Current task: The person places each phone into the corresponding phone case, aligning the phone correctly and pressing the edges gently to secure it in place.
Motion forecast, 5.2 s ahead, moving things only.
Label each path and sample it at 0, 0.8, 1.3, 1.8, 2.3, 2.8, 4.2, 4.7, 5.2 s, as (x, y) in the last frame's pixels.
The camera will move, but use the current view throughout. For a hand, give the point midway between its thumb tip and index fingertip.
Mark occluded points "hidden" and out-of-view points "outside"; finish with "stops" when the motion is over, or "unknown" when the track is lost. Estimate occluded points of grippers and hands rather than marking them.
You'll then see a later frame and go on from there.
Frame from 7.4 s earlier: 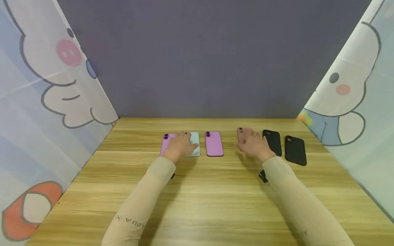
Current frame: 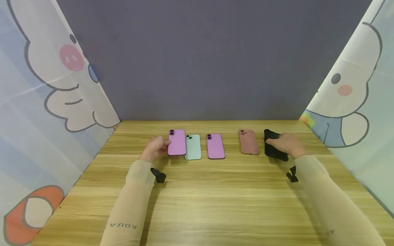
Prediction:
purple smartphone: (177, 142) (181, 139) (183, 138) (187, 139) (192, 138) (195, 137) (202, 137) stops
black phone case: (275, 146) (263, 142) (253, 142) (245, 141) (238, 140) (233, 138) (219, 135) stops
left hand: (168, 144) (172, 140) (175, 139) (180, 139) (184, 139) (187, 137) (194, 137) (197, 138) (198, 138)
right hand: (277, 142) (262, 139) (251, 140) (242, 138) (238, 134) (233, 132) (217, 129) stops

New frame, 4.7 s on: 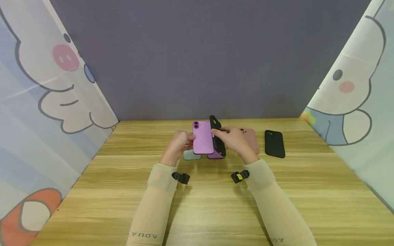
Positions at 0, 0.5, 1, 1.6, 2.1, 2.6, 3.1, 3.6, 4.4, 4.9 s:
black phone case: (217, 136) (215, 136) (214, 136) (214, 137) (213, 137) (213, 137) (212, 137) (210, 137) stops
left hand: (195, 138) (196, 138) (199, 138) (201, 138) (202, 138) (201, 138) (201, 138) (201, 137) (203, 137) (201, 134)
right hand: (217, 129) (214, 130) (214, 130) (213, 131) (214, 132) (218, 134) (217, 136) (215, 135) stops

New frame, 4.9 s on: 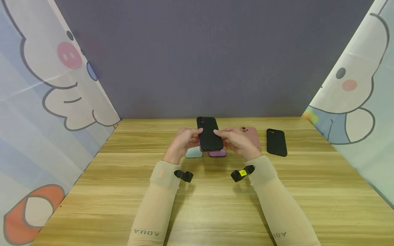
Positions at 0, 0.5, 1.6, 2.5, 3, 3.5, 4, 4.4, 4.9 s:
purple smartphone: (210, 135) (207, 133) (206, 132) hidden hidden hidden (202, 134) stops
black phone case: (210, 133) (207, 131) (206, 131) (202, 128) (203, 128) (203, 129) (202, 131) (203, 129) (203, 128)
left hand: (203, 132) (199, 129) (198, 129) (194, 126) (194, 125) (192, 123) (188, 122) stops
right hand: (214, 134) (213, 139) (214, 142) (210, 139) (213, 139) (216, 140) (217, 140) (217, 134) (216, 136)

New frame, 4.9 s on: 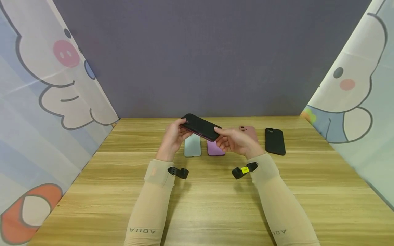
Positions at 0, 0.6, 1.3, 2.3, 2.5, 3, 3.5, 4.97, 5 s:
right hand: (215, 135) (217, 135) (219, 128) (220, 129) (220, 131) (221, 131) (221, 132) (223, 124) (223, 124)

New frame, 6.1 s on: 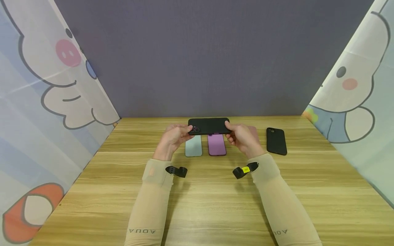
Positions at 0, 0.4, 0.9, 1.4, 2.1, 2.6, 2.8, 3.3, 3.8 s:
left hand: (192, 127) (190, 124) (190, 126) (193, 123) (201, 124) (199, 124) (200, 124) (203, 126) (210, 129)
right hand: (225, 126) (224, 126) (225, 124) (225, 125) (223, 124) (217, 129) (217, 128) (218, 127) (215, 129)

